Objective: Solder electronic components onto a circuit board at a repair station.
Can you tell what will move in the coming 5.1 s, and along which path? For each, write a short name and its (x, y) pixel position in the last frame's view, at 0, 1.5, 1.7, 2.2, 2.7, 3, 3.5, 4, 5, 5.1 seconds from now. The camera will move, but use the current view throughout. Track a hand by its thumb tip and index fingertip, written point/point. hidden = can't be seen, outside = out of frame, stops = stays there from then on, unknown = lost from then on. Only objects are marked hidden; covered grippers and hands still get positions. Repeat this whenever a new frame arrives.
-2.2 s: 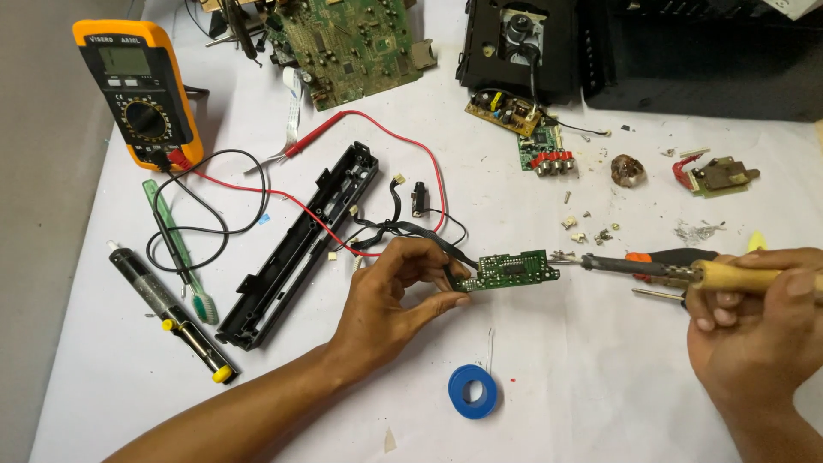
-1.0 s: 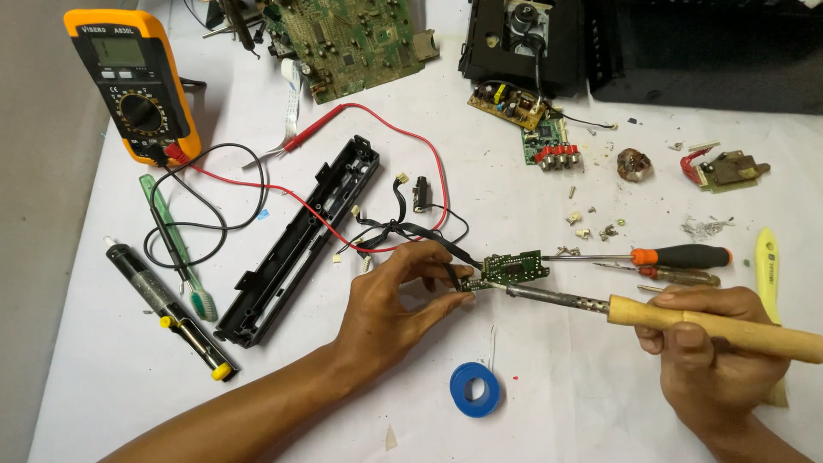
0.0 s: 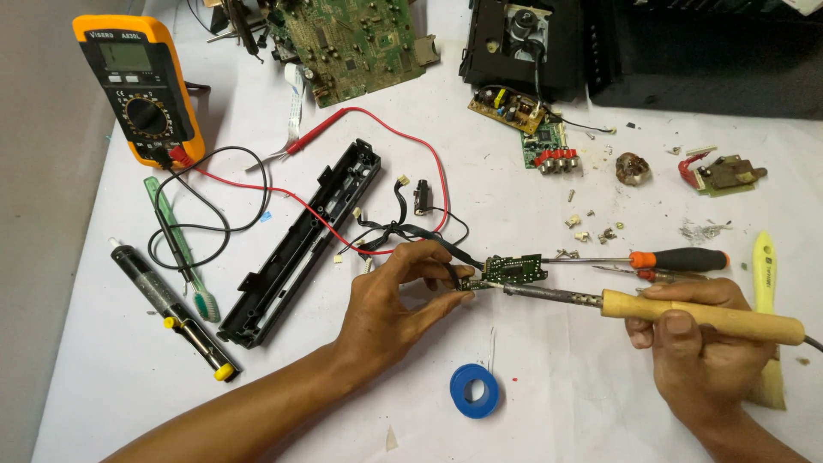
soldering iron with wooden handle: (637, 309) (622, 280) (623, 280) (622, 280) (623, 282) (623, 282) (624, 281) (624, 281) (634, 279) (633, 281)
right hand: (671, 306)/(660, 299) (668, 273)/(650, 276) (667, 275)/(649, 277) (667, 274)/(649, 276) (666, 275)/(646, 277) (666, 274)/(648, 276) (668, 273)/(645, 274) (667, 273)/(649, 277) (683, 271)/(661, 273) (680, 272)/(656, 275)

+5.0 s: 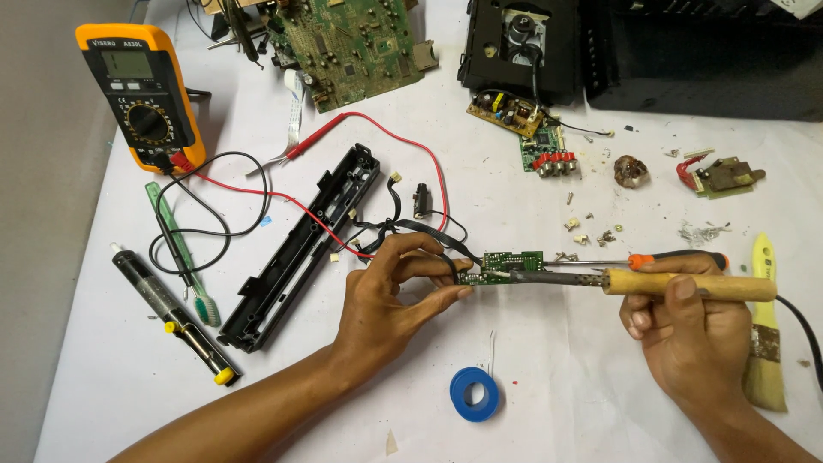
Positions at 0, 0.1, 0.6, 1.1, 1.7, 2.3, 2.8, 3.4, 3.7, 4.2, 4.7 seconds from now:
small green circuit board with black cables: (509, 265) (509, 265) (510, 267) (515, 276) (517, 284) stops
left hand: (466, 294)/(435, 254) (467, 294)/(437, 253) (469, 295)/(438, 254) (468, 300)/(441, 254) (471, 305)/(444, 256) (470, 304)/(446, 258) (473, 306)/(449, 261) (473, 308)/(450, 263) (472, 308)/(450, 263) (473, 308)/(452, 267) (474, 311)/(455, 268)
right hand: (681, 273)/(660, 275) (678, 275)/(655, 277) (667, 277)/(646, 279) (686, 268)/(654, 272) (677, 275)/(644, 274) (687, 274)/(653, 274) (684, 283)/(652, 280) (685, 285)/(656, 280) (686, 290)/(658, 282) (684, 292)/(658, 284) (691, 286)/(659, 281)

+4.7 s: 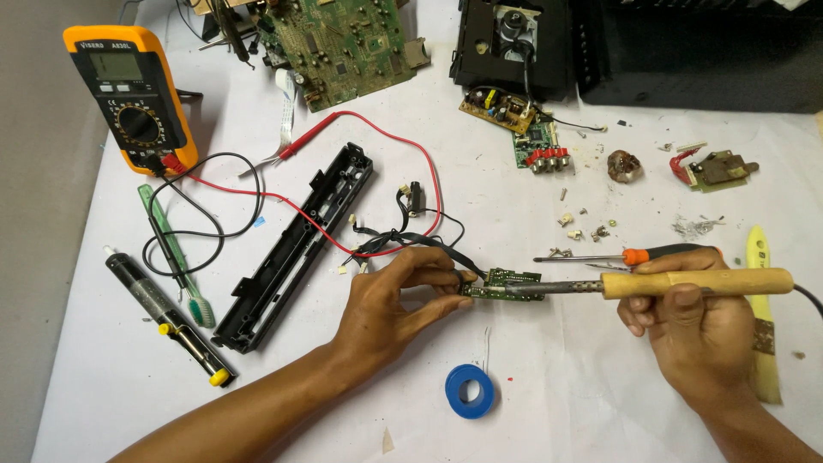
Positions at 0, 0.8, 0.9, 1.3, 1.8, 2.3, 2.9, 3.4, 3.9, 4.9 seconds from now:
soldering iron with wooden handle: (634, 286) (751, 206) (750, 205) (764, 208) (668, 292) (642, 285) (639, 284) (640, 285) (640, 290) (629, 286)
right hand: (682, 280)/(651, 276) (792, 200)/(784, 205) (790, 201)/(784, 203) (820, 221)/(779, 230) (728, 288)/(693, 282) (690, 276)/(668, 274) (683, 279)/(659, 274) (683, 280)/(659, 275) (682, 289)/(664, 279) (668, 279)/(650, 275)

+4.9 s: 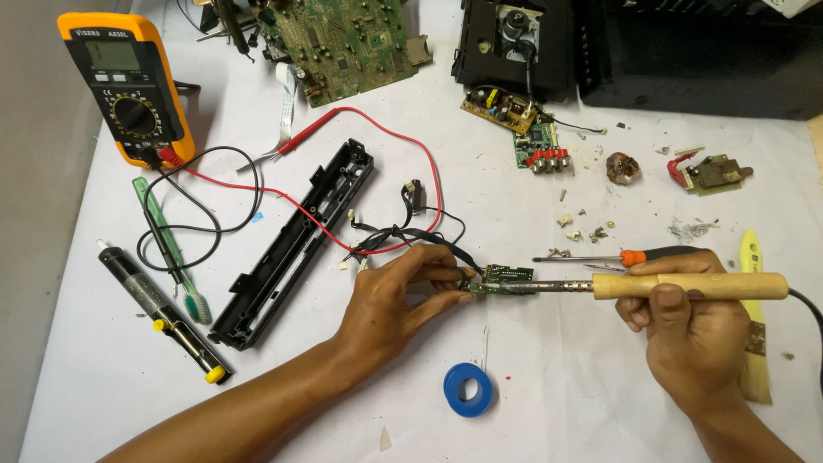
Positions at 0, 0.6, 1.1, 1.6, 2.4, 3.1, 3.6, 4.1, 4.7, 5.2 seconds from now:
soldering iron with wooden handle: (628, 287) (628, 286) (628, 293) (629, 297) (630, 304) (631, 301) (633, 336) (625, 334) (619, 336) (615, 344)
right hand: (666, 281)/(649, 276) (667, 279)/(653, 278) (665, 291)/(649, 282) (661, 291)/(649, 287) (654, 309)/(649, 294) (659, 297)/(649, 290) (650, 340)/(657, 321) (644, 342)/(651, 323) (634, 343)/(642, 323) (627, 358)/(628, 331)

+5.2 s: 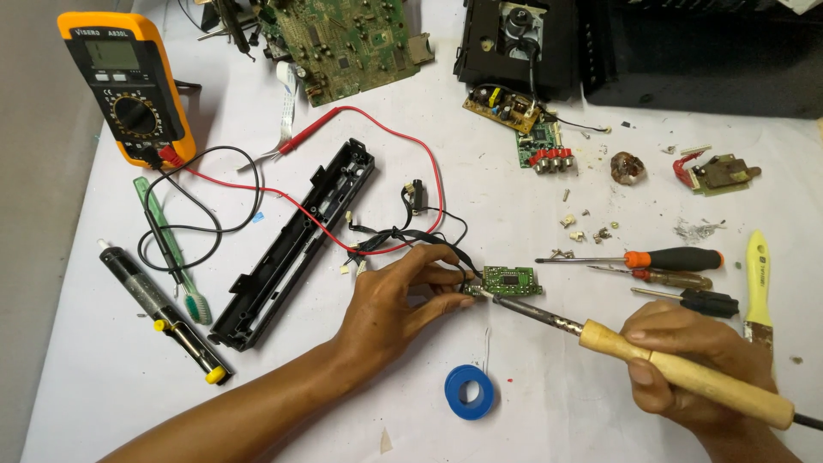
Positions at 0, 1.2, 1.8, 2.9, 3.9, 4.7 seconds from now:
soldering iron with wooden handle: (619, 347) (606, 377) (616, 287) (601, 283) stops
left hand: (469, 304)/(455, 263) (470, 303)/(455, 263) (466, 300)/(452, 260) (460, 287)/(453, 256) stops
right hand: (631, 361)/(632, 334) (612, 375)/(617, 367) (649, 276)/(635, 278) (625, 272)/(616, 275) stops

